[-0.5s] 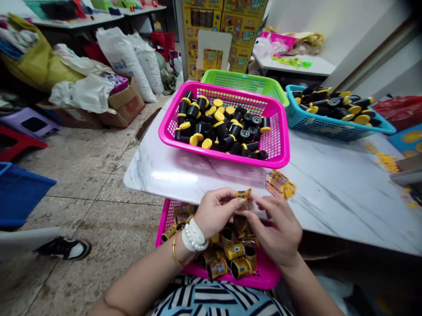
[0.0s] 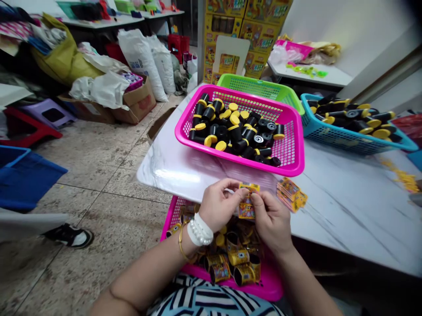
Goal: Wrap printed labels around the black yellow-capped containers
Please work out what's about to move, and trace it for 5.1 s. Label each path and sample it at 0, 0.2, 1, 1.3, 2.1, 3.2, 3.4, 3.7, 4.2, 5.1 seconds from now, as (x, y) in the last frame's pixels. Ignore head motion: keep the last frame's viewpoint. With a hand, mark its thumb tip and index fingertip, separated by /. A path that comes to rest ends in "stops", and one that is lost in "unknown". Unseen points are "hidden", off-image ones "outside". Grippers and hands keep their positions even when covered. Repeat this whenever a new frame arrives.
yellow printed label sleeve: (249, 193) (238, 186) (247, 195) (235, 197) (228, 192) (231, 188) (235, 193) (232, 196) (231, 205) (228, 235)
yellow printed label sleeve: (247, 210) (243, 197) (243, 191) stops
black container with yellow cap: hidden hidden hidden hidden (256, 140) (246, 193) (249, 196) (246, 200) (238, 209) (232, 238)
left hand: (247, 190)/(244, 189) (235, 181)/(233, 186) (243, 199)/(245, 199) (236, 201)/(235, 203) (228, 186)/(226, 192) (230, 184)/(229, 187) (232, 187)/(233, 194) (241, 201)/(238, 188) (244, 204)/(246, 204) (241, 239)/(238, 232)
right hand: (253, 195)/(253, 209) (249, 188)/(250, 194) (255, 191)/(253, 206) (241, 197)/(239, 207) (244, 147)/(253, 146) (242, 196)/(237, 179) (239, 196)/(244, 189) (238, 204)/(245, 193) (242, 219)/(244, 206) (237, 244)/(236, 236)

